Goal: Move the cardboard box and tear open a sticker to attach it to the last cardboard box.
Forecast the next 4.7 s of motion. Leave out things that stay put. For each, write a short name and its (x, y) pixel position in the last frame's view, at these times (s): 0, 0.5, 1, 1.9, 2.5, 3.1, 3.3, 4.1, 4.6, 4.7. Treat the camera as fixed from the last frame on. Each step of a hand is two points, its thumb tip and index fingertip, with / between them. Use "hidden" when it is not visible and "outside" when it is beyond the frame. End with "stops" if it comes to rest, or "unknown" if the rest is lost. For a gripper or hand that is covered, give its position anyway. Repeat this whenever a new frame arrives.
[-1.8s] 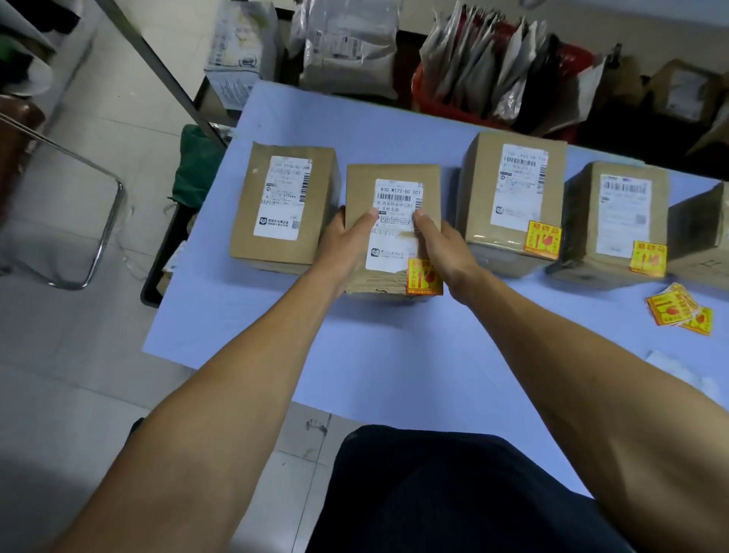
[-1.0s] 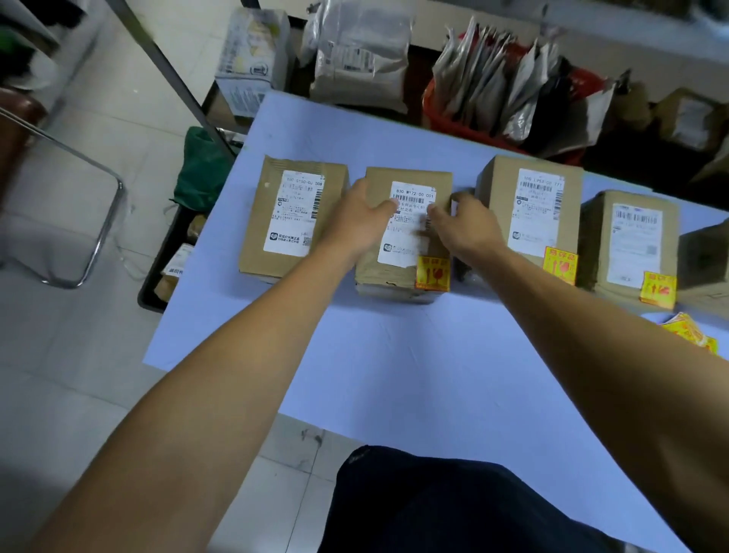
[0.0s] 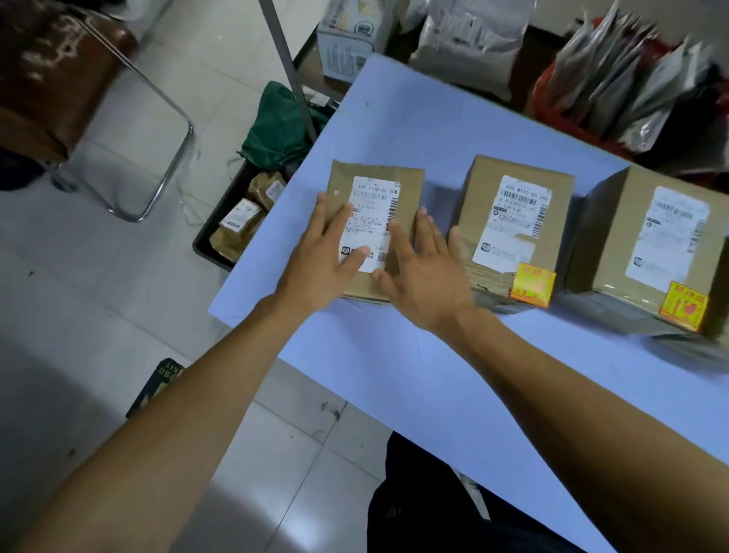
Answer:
cardboard box with taped end and white label: (371, 228) (365, 230) (389, 204) outside outside outside outside outside outside outside
left hand: (363, 248)/(344, 202) (336, 219)/(336, 202) (355, 188)/(355, 167) outside outside outside outside outside outside outside
right hand: (377, 269)/(397, 221) (384, 210)/(410, 213) (421, 184)/(414, 185) outside outside outside outside outside outside outside

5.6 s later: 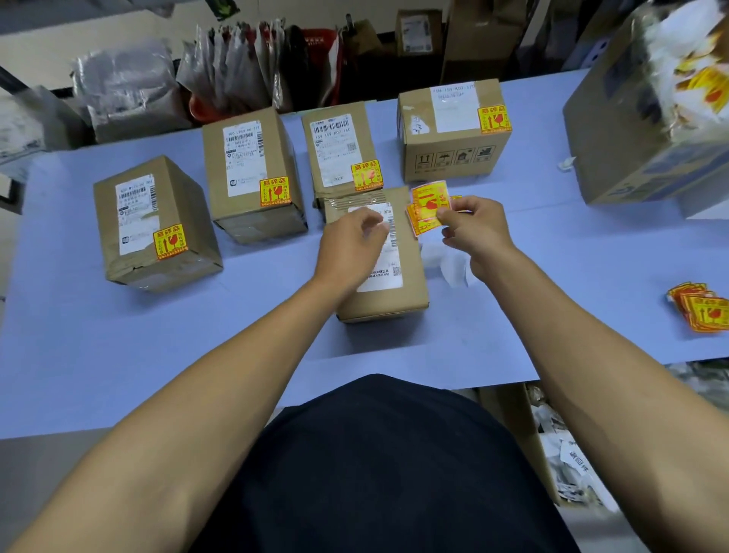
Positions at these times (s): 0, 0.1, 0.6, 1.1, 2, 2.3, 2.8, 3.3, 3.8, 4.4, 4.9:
yellow and red fragile sticker: (431, 202) (440, 207) (441, 208) (414, 215) (357, 221) (359, 221) (385, 243) (400, 249) (379, 253) (377, 254) (391, 266)
left hand: (384, 222)/(384, 223) (382, 244)/(380, 232) (379, 252)/(379, 235) (406, 224)/(399, 217) (360, 233)/(360, 226) (364, 233)/(360, 226) (378, 242)/(366, 229) (394, 251)/(399, 254) (357, 245)/(361, 246) (355, 248)/(360, 249) (382, 257)/(391, 255)
right hand: (438, 212)/(440, 211) (446, 215)/(450, 214) (446, 211)/(451, 211) (426, 226)/(426, 230) (373, 244)/(369, 249) (379, 242)/(374, 248) (390, 242)/(385, 249) (403, 251)/(401, 261) (481, 268)/(475, 275) (478, 275)/(475, 260) (387, 262)/(388, 259)

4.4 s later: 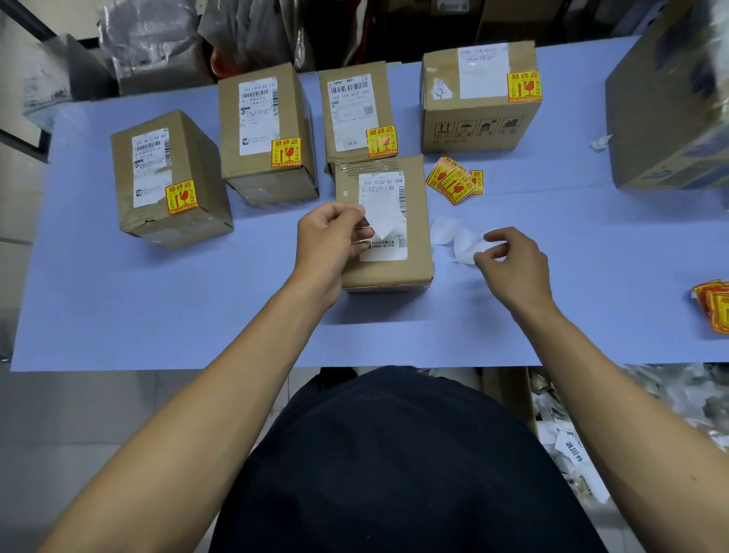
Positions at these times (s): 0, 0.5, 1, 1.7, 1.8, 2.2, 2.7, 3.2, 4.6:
cardboard box with taped end and white label: (384, 223) (384, 223) (384, 223) (384, 223) (384, 223) (384, 223) (381, 221) (382, 221) (294, 246)
yellow and red fragile sticker: (380, 222) (394, 236) (408, 239) (415, 265) (415, 265) (415, 265) (412, 264) (414, 263) (329, 288)
left hand: (359, 215)/(363, 216) (386, 226)/(395, 224) (391, 236)/(390, 240) (394, 256)/(391, 267) (394, 256)/(390, 266) (395, 253)/(389, 264) (382, 246)/(353, 211) (380, 245)/(342, 207) (269, 240)/(274, 235)
right hand: (486, 254)/(485, 238) (390, 231)/(392, 228) (420, 228)/(422, 227) (427, 251)/(427, 253) (428, 252)/(428, 254) (427, 254)/(428, 256) (423, 242)/(433, 238) (399, 260)/(407, 256) (315, 226)/(331, 219)

